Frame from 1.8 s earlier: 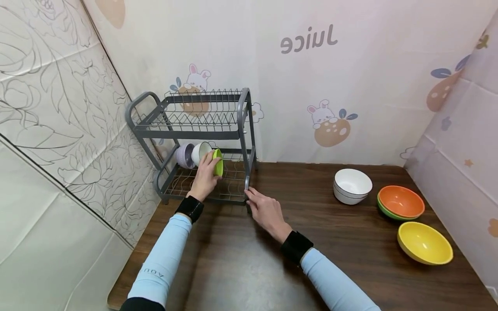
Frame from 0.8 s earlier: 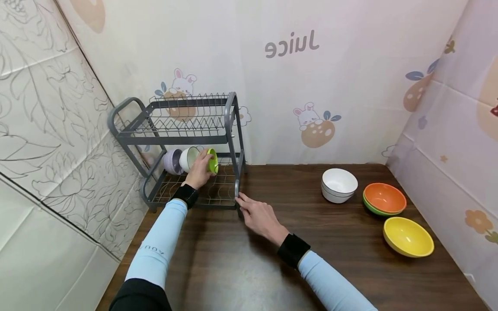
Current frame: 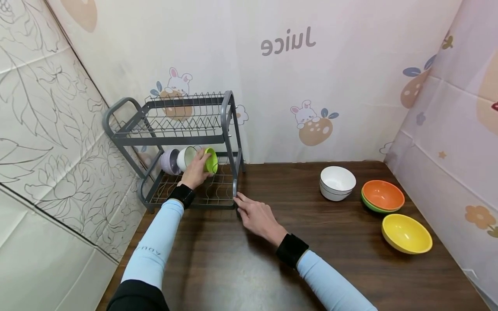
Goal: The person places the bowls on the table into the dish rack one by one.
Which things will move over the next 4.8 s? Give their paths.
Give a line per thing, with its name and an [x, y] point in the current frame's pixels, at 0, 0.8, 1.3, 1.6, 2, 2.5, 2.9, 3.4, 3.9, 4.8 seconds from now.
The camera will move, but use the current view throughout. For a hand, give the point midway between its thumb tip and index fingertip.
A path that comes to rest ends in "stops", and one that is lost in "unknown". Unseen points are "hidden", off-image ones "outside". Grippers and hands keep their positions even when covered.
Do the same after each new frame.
white bowl with dark rim: [338, 181] [338, 181] [338, 181] [338, 181] [338, 181] [339, 179] [339, 179] [339, 177] [333, 176] [306, 174]
left hand: [219, 164] [260, 215] [275, 213] [296, 201] [313, 190] [313, 180] [312, 180] [310, 177] [308, 176] [294, 172]
right hand: [243, 205] [274, 221] [287, 216] [313, 200] [341, 188] [340, 191] [340, 191] [342, 189] [336, 189] [311, 187]

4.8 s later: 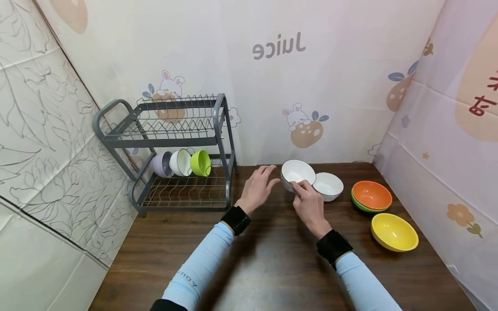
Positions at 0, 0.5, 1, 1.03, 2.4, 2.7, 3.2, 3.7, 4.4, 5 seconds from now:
white bowl with dark rim: [298, 175] [290, 174] [278, 173] [277, 173] [252, 177] [241, 181] [220, 182] [206, 178] [209, 172] [214, 166]
left hand: [286, 173] [281, 172] [274, 173] [274, 174] [258, 185] [248, 189] [230, 191] [215, 187] [218, 177] [225, 168]
right hand: [302, 188] [294, 187] [282, 188] [281, 188] [266, 193] [259, 195] [245, 194] [236, 195] stops

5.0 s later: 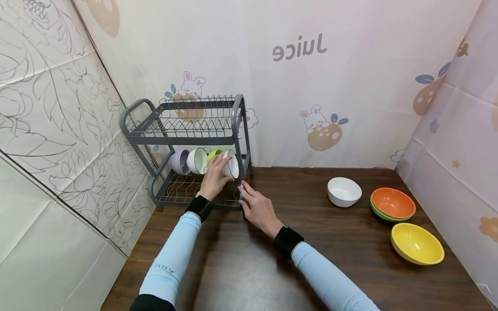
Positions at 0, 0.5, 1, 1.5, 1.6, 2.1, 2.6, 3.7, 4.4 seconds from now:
left hand: [240, 168] [242, 166] [245, 165] [247, 164] [248, 164] [247, 164] [244, 185] [301, 215] [346, 222]
right hand: [246, 194] [246, 195] [246, 195] [246, 195] [246, 195] [246, 195] [264, 204] [330, 219] [399, 235]

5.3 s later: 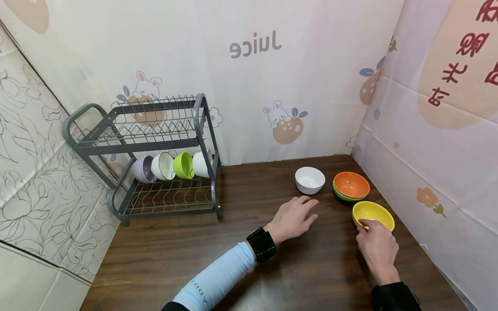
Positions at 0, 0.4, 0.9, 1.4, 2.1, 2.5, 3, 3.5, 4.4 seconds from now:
yellow bowl: [373, 217] [373, 217] [365, 212] [345, 204] [320, 194] [307, 190] [293, 184] [279, 181] [264, 179]
left hand: [326, 211] [326, 210] [320, 207] [311, 199] [299, 191] [290, 186] [279, 181] [270, 178] [267, 183]
right hand: [370, 227] [372, 227] [364, 222] [345, 214] [321, 206] [309, 201] [295, 197] [281, 194] [269, 194]

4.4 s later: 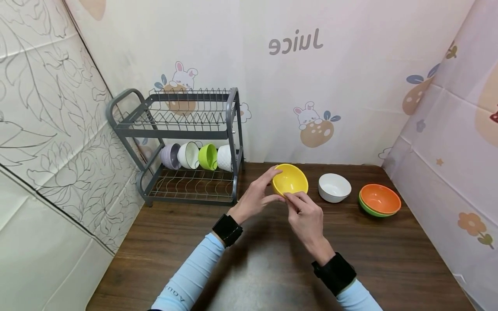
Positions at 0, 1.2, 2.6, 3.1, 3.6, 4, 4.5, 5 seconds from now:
yellow bowl: [289, 181] [255, 180] [209, 182] [176, 184] [162, 180] [157, 179] [160, 178] [163, 177]
left hand: [291, 186] [263, 188] [218, 190] [185, 191] [171, 187] [167, 184] stops
right hand: [292, 198] [266, 194] [236, 196] [241, 194] stops

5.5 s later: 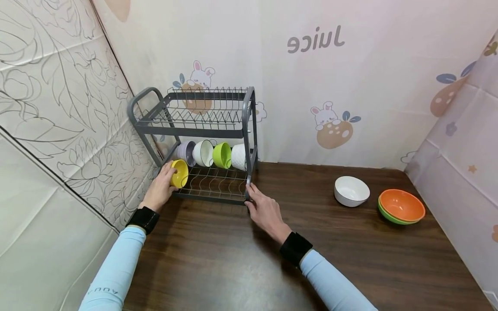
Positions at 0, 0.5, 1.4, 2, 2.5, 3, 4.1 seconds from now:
left hand: [182, 181] [181, 180] [259, 202] [285, 207] [311, 204] [329, 199] [328, 192]
right hand: [253, 194] [253, 194] [267, 208] [325, 206] [355, 200] stops

